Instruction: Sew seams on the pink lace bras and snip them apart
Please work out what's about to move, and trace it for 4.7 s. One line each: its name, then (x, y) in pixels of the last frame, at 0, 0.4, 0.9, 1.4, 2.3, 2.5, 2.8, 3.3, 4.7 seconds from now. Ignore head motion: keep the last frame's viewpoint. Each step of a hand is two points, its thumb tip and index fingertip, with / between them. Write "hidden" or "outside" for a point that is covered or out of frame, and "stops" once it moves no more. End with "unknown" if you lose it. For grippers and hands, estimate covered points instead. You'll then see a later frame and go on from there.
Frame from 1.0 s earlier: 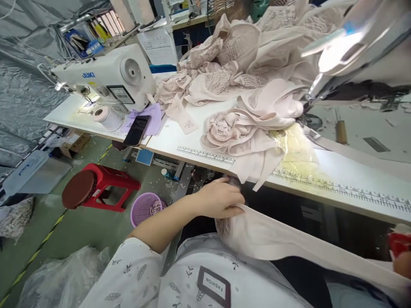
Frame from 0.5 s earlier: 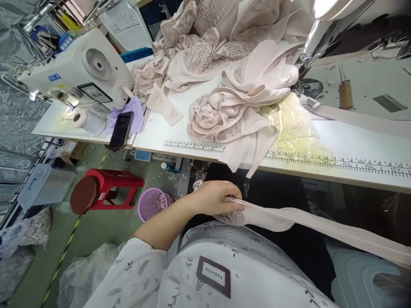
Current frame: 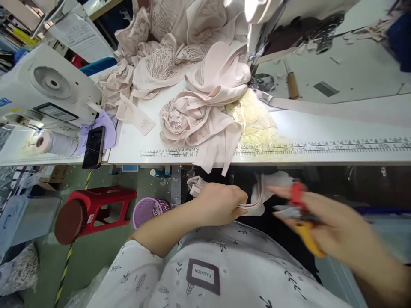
pink lace bra: (257, 198) (242, 210) (244, 218) (258, 223) (272, 238) (277, 235) (279, 237) (278, 233) (265, 217)
red and yellow handled scissors: (299, 216) (273, 213) (300, 218) (302, 236) (368, 216) (359, 207) (358, 199) (342, 195) (308, 215)
left hand: (244, 212)/(237, 208) (223, 206)/(213, 203) (214, 198)/(212, 198) (256, 206)/(246, 203) (301, 229)/(280, 228) (291, 214)/(272, 225) (298, 213)/(266, 220) (308, 216)/(271, 218) (283, 198)/(267, 200)
right hand: (286, 216)/(278, 219) (261, 207)/(279, 215) (274, 220)/(281, 227) (280, 235)/(288, 236) (296, 211)/(318, 217) (297, 205)/(317, 210) (300, 204)/(320, 205) (310, 215)/(304, 203) (292, 222)/(310, 229)

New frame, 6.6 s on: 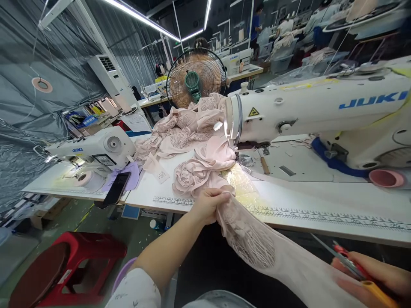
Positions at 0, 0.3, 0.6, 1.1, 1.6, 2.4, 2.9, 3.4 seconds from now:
pink lace bra: (266, 248) (223, 219) (180, 149) (213, 183) (219, 181) (219, 183) (219, 184) (214, 180)
red and yellow handled scissors: hidden (305, 228) (289, 221) (274, 214) (276, 227) hidden hidden (304, 201)
left hand: (233, 194)/(231, 196) (195, 177)/(190, 178) (137, 129)/(137, 132) (180, 204)/(180, 193) (204, 211)/(201, 197) (203, 206)/(206, 202) (203, 206)/(207, 203) (199, 202)/(206, 198)

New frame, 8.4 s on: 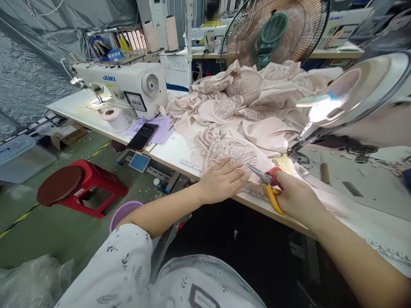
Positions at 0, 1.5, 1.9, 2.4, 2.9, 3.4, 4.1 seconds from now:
pink lace bra: (257, 159) (248, 169) (248, 168) (252, 169) (255, 169) (257, 161) (256, 162)
red and yellow handled scissors: (269, 182) (262, 195) (259, 200) (260, 202) (259, 202) (252, 187) (256, 201)
left hand: (245, 187)/(247, 177) (217, 180)/(219, 178) (218, 181)/(219, 179) (222, 180)/(218, 178) (222, 181)/(215, 179) (213, 167)/(212, 166) (210, 169)/(209, 170)
right hand: (265, 185)/(269, 186) (265, 194)/(261, 195) (263, 194)/(260, 198) (264, 193)/(261, 199) (264, 193)/(262, 199) (258, 181)/(262, 189) (257, 191)/(257, 194)

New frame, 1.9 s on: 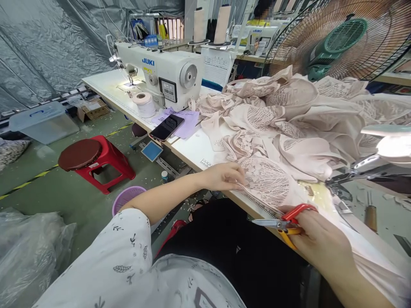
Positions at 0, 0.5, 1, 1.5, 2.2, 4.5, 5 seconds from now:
pink lace bra: (283, 187) (288, 190) (292, 190) (294, 182) (293, 182) (277, 173) (280, 173)
red and yellow handled scissors: (286, 225) (287, 228) (286, 227) (279, 208) (281, 225) hidden (270, 192)
left hand: (243, 191)/(243, 189) (249, 191)/(244, 188) (248, 193)/(240, 188) (237, 175)/(236, 173) (233, 176)/(231, 177) (230, 173)/(230, 174) (230, 172)/(231, 173)
right hand: (292, 220)/(288, 223) (294, 219)/(289, 224) (294, 218)/(290, 225) (289, 204)/(292, 214) (286, 215)/(285, 218) unknown

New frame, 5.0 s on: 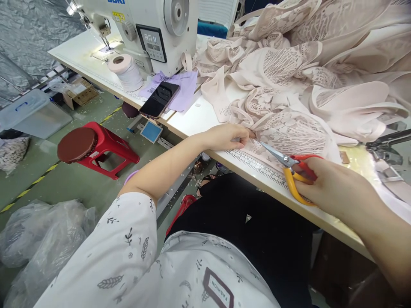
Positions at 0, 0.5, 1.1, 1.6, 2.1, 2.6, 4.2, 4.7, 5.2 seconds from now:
pink lace bra: (308, 139) (313, 139) (318, 153) (318, 149) (315, 146) (314, 143) (312, 143) (325, 157) (342, 167)
red and yellow handled scissors: (290, 164) (299, 166) (287, 204) (289, 201) (292, 201) (289, 199) (283, 198) (299, 233) outside
left hand: (240, 146)/(240, 148) (239, 146)/(240, 148) (239, 146)/(240, 148) (240, 146)/(241, 148) (240, 147)/(241, 149) (241, 147)/(241, 149) (240, 148)/(239, 151) (239, 146)/(239, 148) (292, 171)/(296, 169)
right hand: (292, 179)/(305, 178) (300, 179)/(318, 180) (297, 203)/(303, 209) (299, 199)/(305, 204) (300, 199)/(310, 205) (297, 197)/(312, 205) (299, 198)/(301, 205) (327, 235)/(314, 234) unknown

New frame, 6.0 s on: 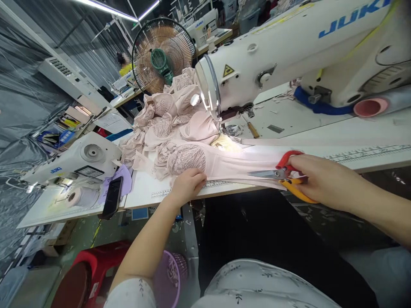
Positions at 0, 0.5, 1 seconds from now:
pink lace bra: (218, 163) (220, 180) (249, 306)
red and yellow handled scissors: (284, 175) (277, 204) (267, 249)
left hand: (205, 179)/(205, 179) (208, 196)/(210, 194) (249, 261)/(245, 262)

